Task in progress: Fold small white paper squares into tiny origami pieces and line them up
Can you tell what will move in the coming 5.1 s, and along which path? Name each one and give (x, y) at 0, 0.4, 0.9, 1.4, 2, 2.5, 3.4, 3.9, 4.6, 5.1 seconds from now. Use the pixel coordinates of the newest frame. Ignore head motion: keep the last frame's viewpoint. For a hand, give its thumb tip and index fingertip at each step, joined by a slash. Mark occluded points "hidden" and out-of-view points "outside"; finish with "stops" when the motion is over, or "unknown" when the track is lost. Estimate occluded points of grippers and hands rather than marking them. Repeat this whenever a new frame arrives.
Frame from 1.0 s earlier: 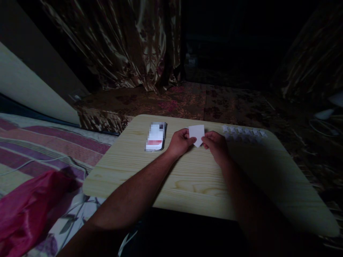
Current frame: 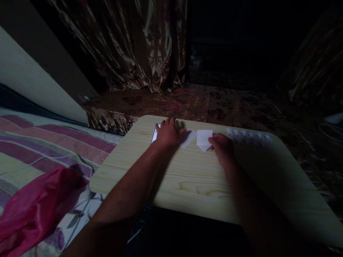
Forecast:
left hand: (185, 129)/(176, 118) (180, 128)/(169, 116) (195, 153)/(187, 134) (196, 162)/(189, 141) (195, 159)/(186, 139) (193, 159)/(185, 138) (198, 134)/(195, 133) (199, 136)/(197, 135) stops
right hand: (209, 138)/(210, 140) (209, 138)/(210, 140) (210, 138)/(211, 140) (209, 138)/(210, 139) (209, 138)/(210, 140) (209, 138)/(210, 140) (209, 138)/(210, 140) (207, 139)/(209, 141) (204, 142)/(204, 139) (202, 145)/(203, 140)

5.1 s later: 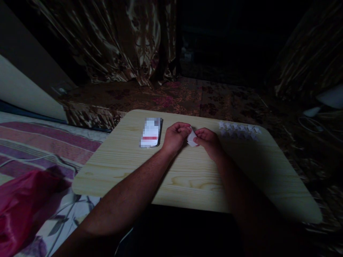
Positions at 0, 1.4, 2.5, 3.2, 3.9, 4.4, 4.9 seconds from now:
small white folded paper: (192, 138) (198, 134) (195, 133) (198, 137) stops
left hand: (192, 129)/(190, 127) (197, 138)/(194, 134) (193, 132)/(191, 134) (197, 136)/(193, 137) stops
right hand: (194, 139)/(195, 134) (197, 134)/(198, 130) (198, 135)/(198, 136) (199, 132)/(199, 135) stops

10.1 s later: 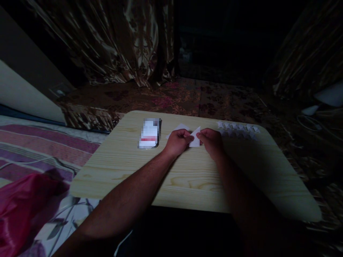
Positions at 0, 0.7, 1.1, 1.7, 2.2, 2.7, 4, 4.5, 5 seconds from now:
small white folded paper: (195, 138) (195, 136) (193, 135) (191, 133) (191, 131) (189, 130) (192, 132) (193, 133) (193, 135)
left hand: (194, 137)/(190, 139) (193, 137)/(189, 139) (192, 134)/(188, 137) (191, 133)/(187, 135) (189, 132)/(186, 134) (189, 130)/(185, 133) (191, 131)/(187, 134) (192, 132)/(188, 136) (192, 133)/(189, 137)

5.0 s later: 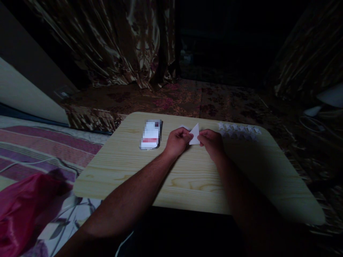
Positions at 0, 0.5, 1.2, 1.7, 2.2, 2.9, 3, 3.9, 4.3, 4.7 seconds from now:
small white folded paper: (195, 136) (196, 137) (197, 138) (198, 140) (198, 142) (199, 143) (199, 143) (197, 137) (196, 137) (194, 140)
left hand: (193, 135)/(190, 138) (194, 136)/(191, 139) (196, 138)/(192, 140) (198, 140)/(193, 141) (198, 141)/(193, 143) (199, 141)/(194, 143) (199, 142)/(194, 143) (196, 138)/(195, 134) (194, 138)/(194, 134) (192, 137)/(192, 134)

